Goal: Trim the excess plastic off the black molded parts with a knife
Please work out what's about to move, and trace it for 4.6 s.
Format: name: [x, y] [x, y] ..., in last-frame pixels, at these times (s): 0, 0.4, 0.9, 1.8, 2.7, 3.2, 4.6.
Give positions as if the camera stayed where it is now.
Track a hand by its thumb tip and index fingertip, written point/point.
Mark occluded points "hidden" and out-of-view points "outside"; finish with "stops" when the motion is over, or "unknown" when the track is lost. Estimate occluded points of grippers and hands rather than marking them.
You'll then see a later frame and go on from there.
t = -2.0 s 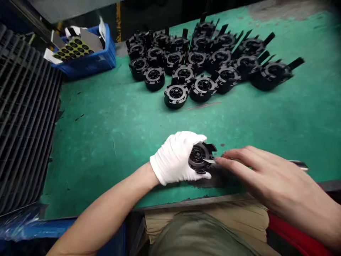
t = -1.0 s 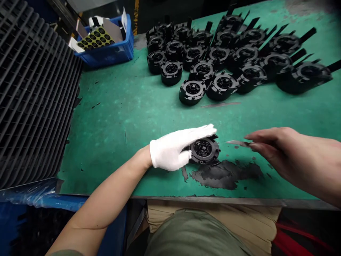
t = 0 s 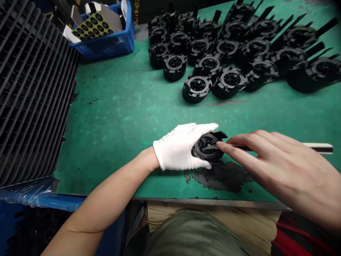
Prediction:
black round molded part: [208, 147] [208, 147] [210, 154] [211, 157] [210, 158] [210, 157] [212, 160]
metal trimming knife: [234, 148] [215, 156] [236, 143] [212, 147] [212, 148] [225, 143] [230, 158]
left hand: [210, 167]/[219, 128] [210, 164]/[218, 128] [202, 167]/[227, 129] [207, 174]/[226, 128] [206, 174]/[220, 128] [209, 178]/[221, 128] [216, 183]/[223, 141]
right hand: [252, 155]/[220, 146] [246, 168]/[215, 158] [261, 149]/[230, 137] [237, 136]/[209, 145] [238, 145]/[211, 149] [247, 143]/[222, 140] [261, 178]/[228, 154]

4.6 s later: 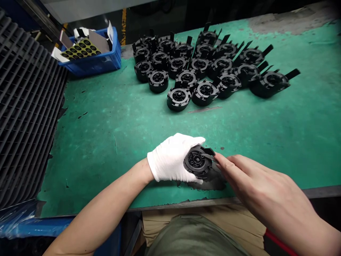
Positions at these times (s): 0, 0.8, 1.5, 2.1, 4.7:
black round molded part: [199, 162] [199, 162] [198, 162] [198, 162] [191, 150]
left hand: [204, 183]/[206, 143] [203, 181]/[207, 143] [203, 181]/[205, 145] [205, 180]/[199, 156] [191, 174]/[192, 132]
right hand: [239, 173]/[210, 155] [245, 173]/[214, 159] [244, 170]/[216, 159] [242, 168]/[212, 156] unknown

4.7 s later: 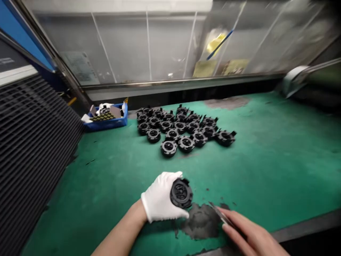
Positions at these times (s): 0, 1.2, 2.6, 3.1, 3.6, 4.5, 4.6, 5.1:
metal trimming knife: hidden [194, 186] [195, 191] [192, 191] [192, 191] [193, 203] [193, 205] [198, 195]
left hand: [184, 224]/[180, 175] [191, 219]/[182, 189] [191, 220]/[185, 183] [191, 223]/[184, 181] [191, 222]/[185, 182] [192, 222]/[188, 186] [192, 222]/[187, 185] [197, 227]/[182, 175]

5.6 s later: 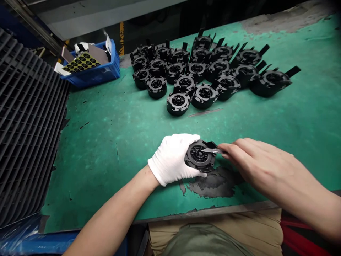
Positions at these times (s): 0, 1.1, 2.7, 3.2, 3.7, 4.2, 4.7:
black round molded part: [200, 156] [203, 158] [200, 165] [200, 165] [200, 166] [200, 165] [199, 160]
metal trimming knife: [217, 151] [220, 157] hidden [215, 163] [215, 163] [216, 164] [221, 160]
left hand: [207, 178]/[201, 144] [214, 178]/[202, 139] [189, 181]/[213, 142] [189, 180]/[213, 142] [191, 179]/[214, 141] [190, 179]/[213, 141] [211, 188]/[201, 135]
right hand: [229, 156]/[219, 152] [238, 165]/[214, 152] unknown

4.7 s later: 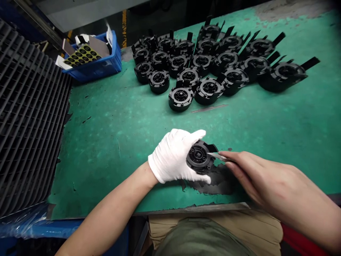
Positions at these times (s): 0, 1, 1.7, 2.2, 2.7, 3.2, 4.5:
black round molded part: [200, 157] [201, 156] [198, 154] [200, 161] [200, 159] [197, 154] [193, 157]
metal trimming knife: [223, 158] [219, 164] [235, 164] [221, 167] [229, 176] [248, 146] [206, 146]
left hand: [211, 186]/[203, 132] [211, 180]/[204, 143] [209, 179]/[193, 127] [213, 193]/[198, 156] [204, 178]/[207, 139] [211, 177]/[195, 128] [201, 185]/[205, 140]
right hand: [228, 168]/[218, 157] [226, 170]/[223, 169] [233, 171]/[221, 158] [225, 175]/[216, 165] [235, 181]/[218, 168] [245, 153]/[229, 141] [228, 136]/[201, 142]

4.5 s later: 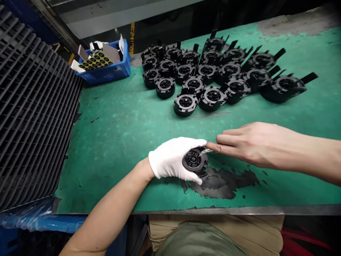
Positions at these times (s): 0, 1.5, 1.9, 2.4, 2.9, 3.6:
metal trimming knife: [208, 151] [212, 158] [221, 160] [215, 169] [215, 169] [216, 164]
left hand: [202, 188]/[207, 145] [205, 188]/[209, 144] [212, 188]/[210, 144] [210, 187]/[207, 144] stops
right hand: [229, 142]/[203, 146] [245, 155]/[210, 153] [237, 166]/[217, 156] [242, 179]/[212, 161] [240, 179]/[215, 164] [242, 173]/[217, 159]

